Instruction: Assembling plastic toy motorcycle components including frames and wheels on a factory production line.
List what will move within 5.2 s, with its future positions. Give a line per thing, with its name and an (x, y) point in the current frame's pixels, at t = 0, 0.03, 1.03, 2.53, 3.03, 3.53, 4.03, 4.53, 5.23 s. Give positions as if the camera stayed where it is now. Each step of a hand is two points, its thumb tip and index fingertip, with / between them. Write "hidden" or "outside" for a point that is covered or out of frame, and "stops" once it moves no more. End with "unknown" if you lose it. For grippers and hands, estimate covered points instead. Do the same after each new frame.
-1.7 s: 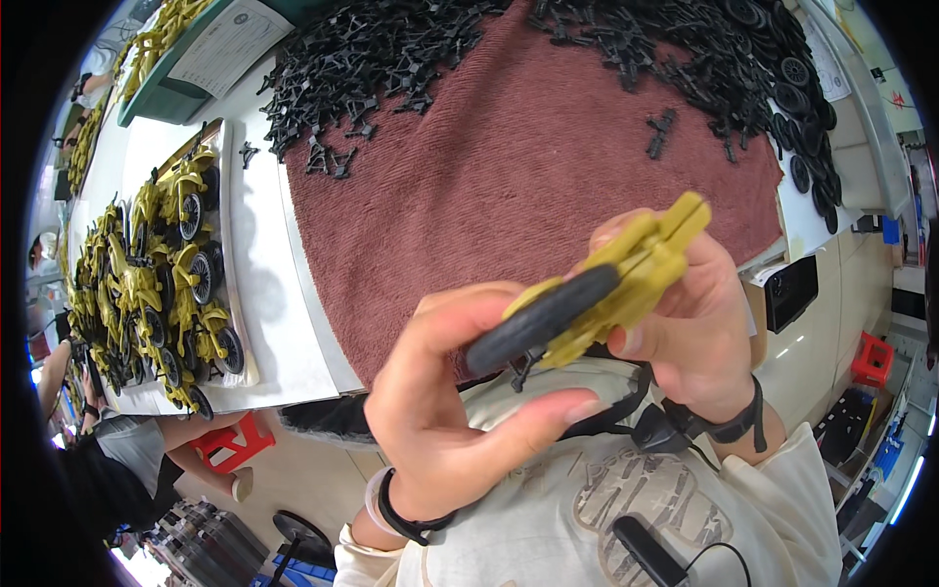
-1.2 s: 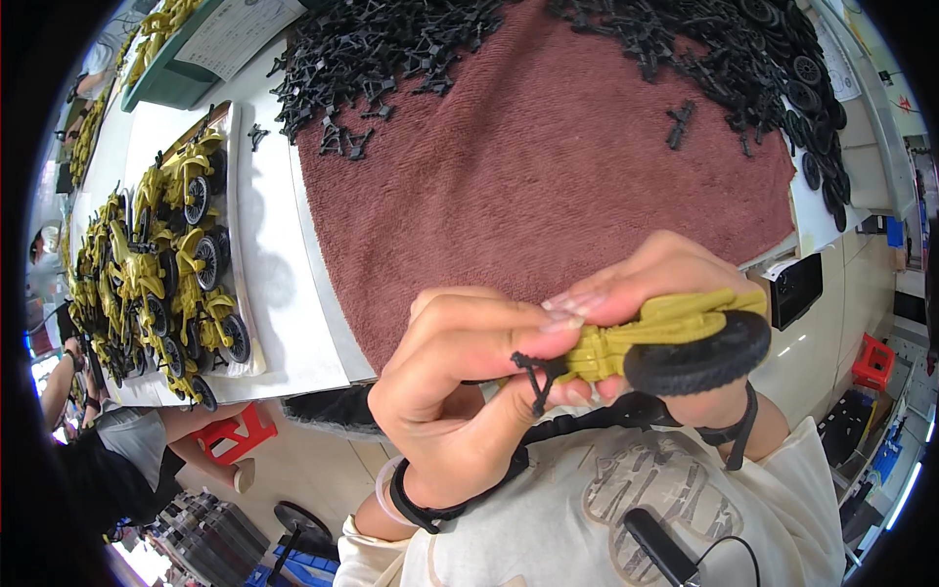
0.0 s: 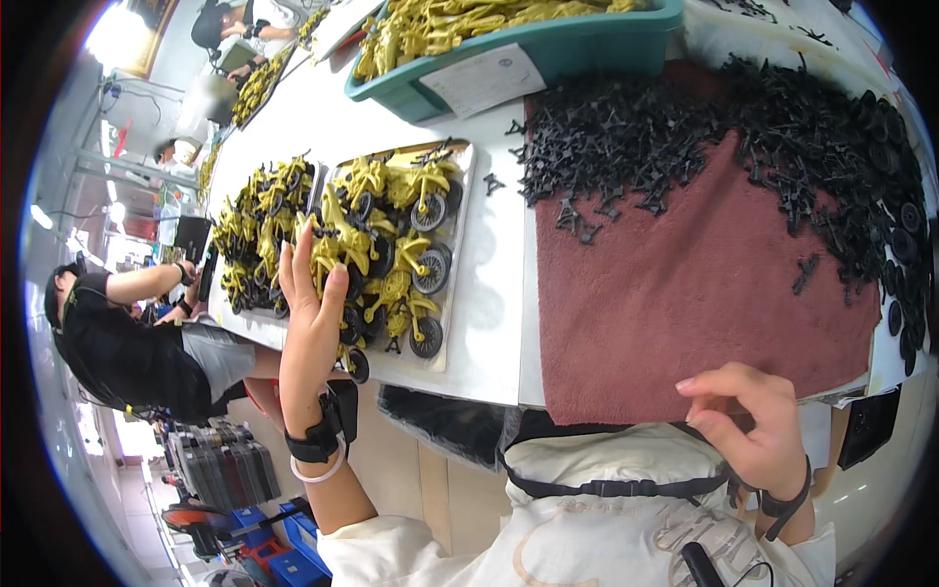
yellow motorcycle frame half: hidden hidden outside (699, 400) (606, 383) (633, 351) (656, 357) (641, 382) (660, 327)
yellow motorcycle frame half: hidden hidden (476, 8) (731, 401) (827, 381) (744, 296) (576, 330) (622, 302) (639, 388)
left hand: (333, 268)/(307, 230) (337, 267)/(309, 229) outside (722, 446)/(706, 400) (505, 342)/(608, 355) (592, 358)/(608, 330) (538, 349)/(557, 299) (587, 324)/(621, 281) (506, 366)/(560, 337)
right hand: (696, 418)/(689, 383) (696, 417)/(687, 388) (777, 387)/(780, 363) (689, 444)/(716, 418) (863, 418)/(858, 378) (778, 314)/(782, 295) (663, 375)/(663, 319) (666, 403)/(658, 367) (686, 349)/(678, 320)

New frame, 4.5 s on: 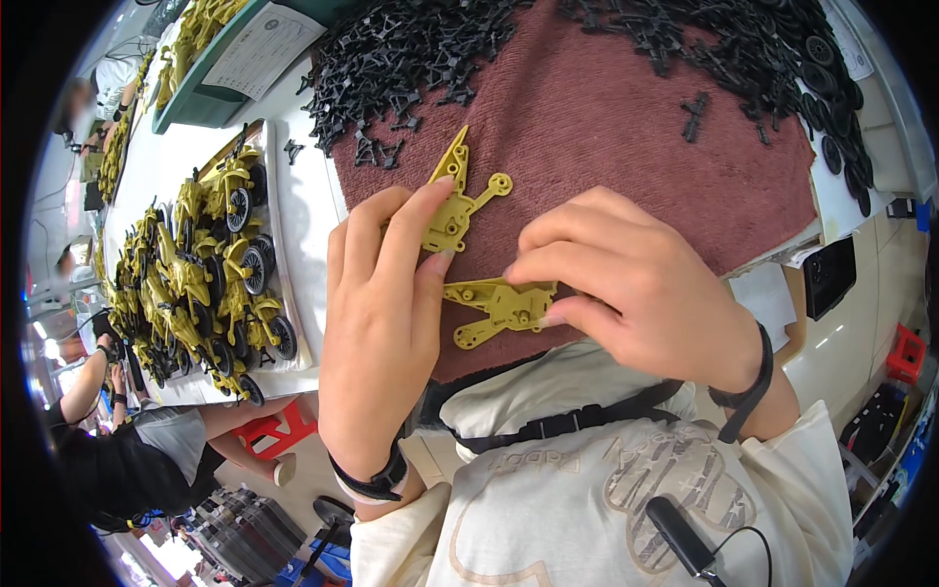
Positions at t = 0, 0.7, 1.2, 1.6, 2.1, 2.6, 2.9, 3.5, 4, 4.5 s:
yellow motorcycle frame half: (514, 304) (507, 230) (497, 240) stops
yellow motorcycle frame half: (445, 217) (509, 313) stops
yellow motorcycle frame half: hidden hidden hidden hidden outside (629, 486) (536, 489) (503, 494) (531, 484) (332, 460)
yellow motorcycle frame half: hidden hidden hidden hidden outside (679, 439) (579, 455) (537, 467) (567, 460) (715, 342)
left hand: (425, 258)/(443, 193) (333, 341)/(366, 287) outside outside unknown
right hand: (558, 319)/(524, 280) (554, 247)/(527, 214) (657, 278)/(607, 224) (737, 239)/(723, 201) (732, 260)/(714, 230) (654, 538)/(705, 368) (558, 536)/(549, 407) (525, 509)/(535, 485) (547, 520)/(548, 507) (751, 364)/(784, 325)

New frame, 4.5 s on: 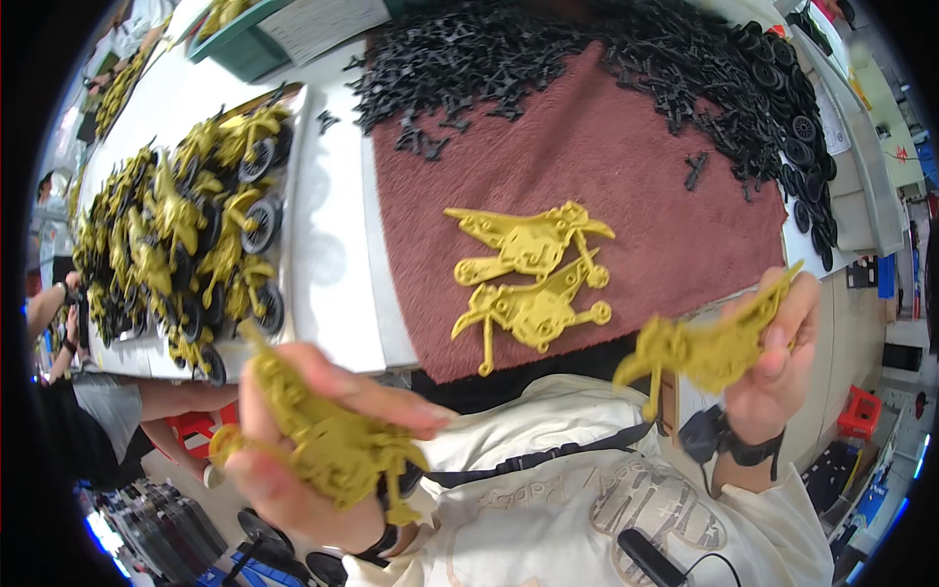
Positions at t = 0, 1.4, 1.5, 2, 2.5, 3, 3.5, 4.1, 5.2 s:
yellow motorcycle frame half: (531, 244) (487, 192) (488, 203) (405, 258) (470, 258) (465, 264) (472, 264) (455, 294) (455, 294)
yellow motorcycle frame half: (534, 313) (534, 313) (534, 313) (534, 313) (417, 195) (432, 183) (434, 217) (436, 215) (427, 222)
yellow motorcycle frame half: (335, 440) (664, 187) (655, 192) (664, 224) (666, 286) (639, 296) (593, 296) (601, 278) (601, 278)
yellow motorcycle frame half: (712, 349) (673, 235) (673, 235) (673, 235) (673, 235) (673, 235) (673, 235) (581, 208) (577, 211)
left hand: (206, 466)/(330, 351) (511, 285)/(489, 179) (488, 281)/(477, 186) (415, 274)/(379, 199) (463, 313)/(466, 226) (482, 307)/(462, 175) (484, 302)/(446, 199) (501, 312)/(468, 208) outside
right hand: (751, 354)/(771, 331) (703, 178)/(692, 157) (696, 181)/(682, 157) (710, 215)/(699, 189) (702, 271)/(706, 239) (685, 280)/(684, 255) (653, 277)/(651, 228) (632, 284)/(598, 210) unknown

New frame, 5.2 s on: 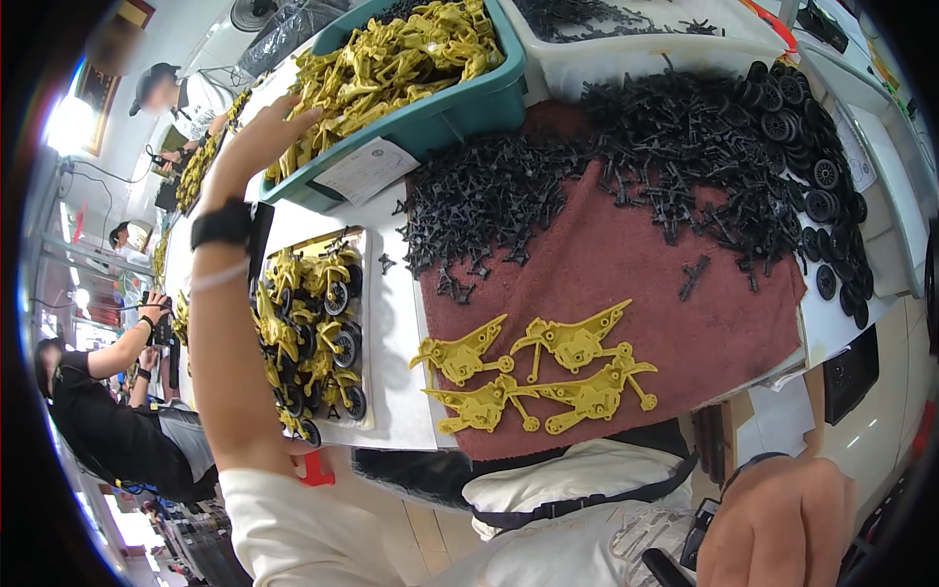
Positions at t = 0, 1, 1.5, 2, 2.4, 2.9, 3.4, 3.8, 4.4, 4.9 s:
yellow motorcycle frame half: hidden (361, 189) (619, 461) (631, 494) (741, 355) (704, 346) (690, 362) (690, 362) (698, 348) (667, 359)
yellow motorcycle frame half: hidden (343, 206) (580, 484) (500, 454) (436, 432) (502, 369) (690, 370) (665, 308) (647, 311) (647, 311)
left hand: (315, 114)/(294, 102) (274, 172)/(355, 127) (644, 517)/(639, 409) (513, 471)/(535, 435) (412, 493)/(390, 426) (494, 404)/(447, 405) (635, 404)/(634, 348) (602, 390)/(591, 312) (594, 408)/(551, 318) (440, 305)/(404, 219)

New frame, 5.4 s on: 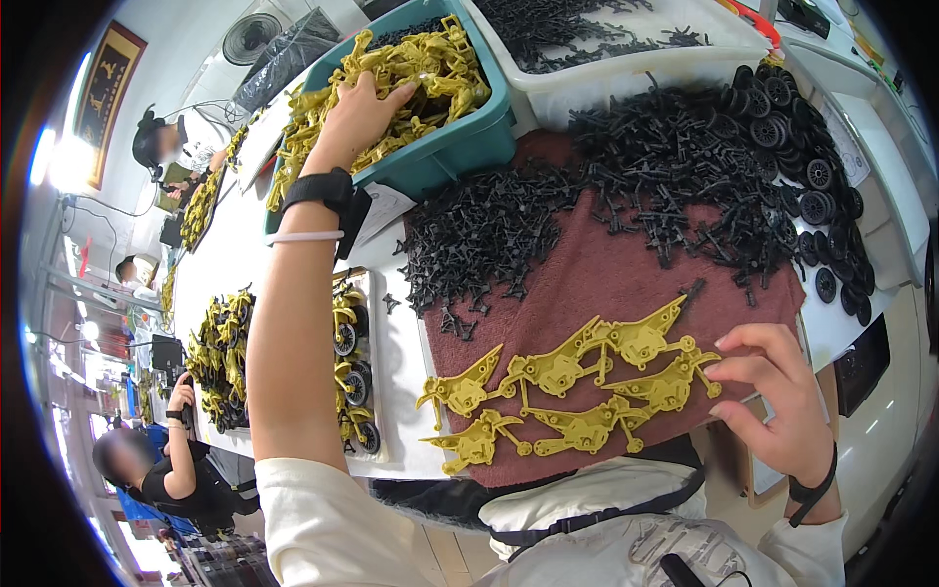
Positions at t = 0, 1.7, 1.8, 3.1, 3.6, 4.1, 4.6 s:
yellow motorcycle frame half: hidden (249, 124) (235, 126) (597, 507) (630, 522) (771, 349) (726, 306)
yellow motorcycle frame half: hidden (240, 130) (225, 132) (578, 498) (601, 518) (504, 505) (584, 470)
left hand: (412, 93)/(373, 90) (275, 113)/(267, 139) (260, 113)/(259, 136) outside/(601, 476) (629, 563)/(627, 506) (477, 545)/(511, 484) (608, 501)/(580, 487)
right hand: (719, 411)/(720, 374) (737, 424)/(738, 399) (738, 426)/(738, 400) (599, 536)/(602, 531) (634, 550)/(651, 547) (810, 358)/(816, 346) (759, 358)/(758, 310)

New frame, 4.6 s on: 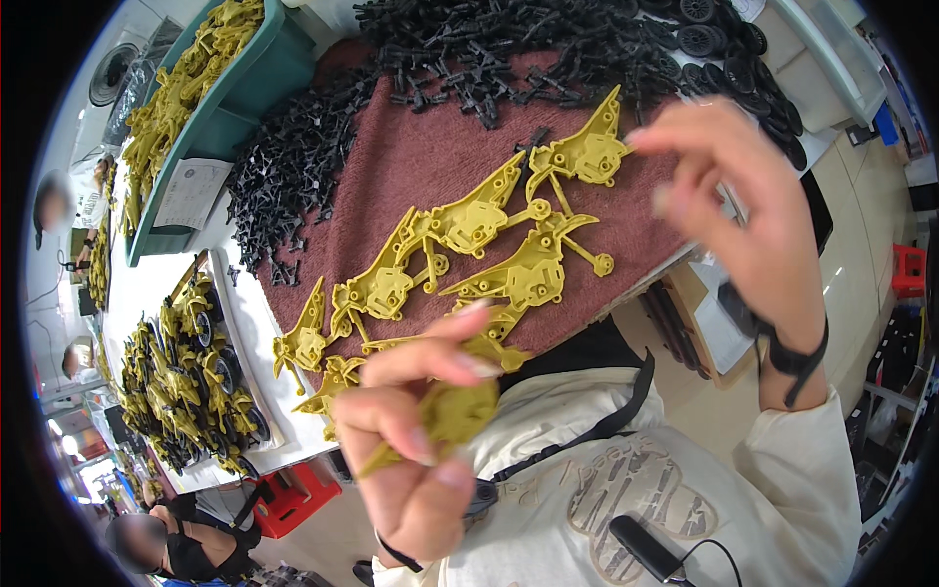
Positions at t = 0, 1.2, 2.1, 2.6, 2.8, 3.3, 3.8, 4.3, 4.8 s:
yellow motorcycle frame half: (452, 411) (661, 216) stops
black spoked toy wheel: hidden (741, 128) (765, 162) (711, 223) (706, 223) (710, 213) (702, 216) (701, 219) (685, 214)
black spoked toy wheel: hidden hidden hidden (631, 94) (620, 292) (592, 341) (631, 265) (620, 263) (663, 259)
left hand: (469, 456)/(412, 445) (567, 208)/(602, 157) (696, 98)/(706, 73) (647, 108)/(628, 86) (609, 338)/(585, 262) (579, 372)/(595, 304) (619, 300)/(631, 229) (613, 301)/(628, 240) (629, 354)/(506, 287)
right hand: (659, 210)/(638, 147) (755, 139)/(742, 103) (771, 183)/(774, 123) (719, 256)/(722, 200) (709, 260)/(713, 196) (715, 250)/(719, 188) (705, 250)/(710, 197) (706, 254)/(711, 198) (749, 191)/(755, 150)

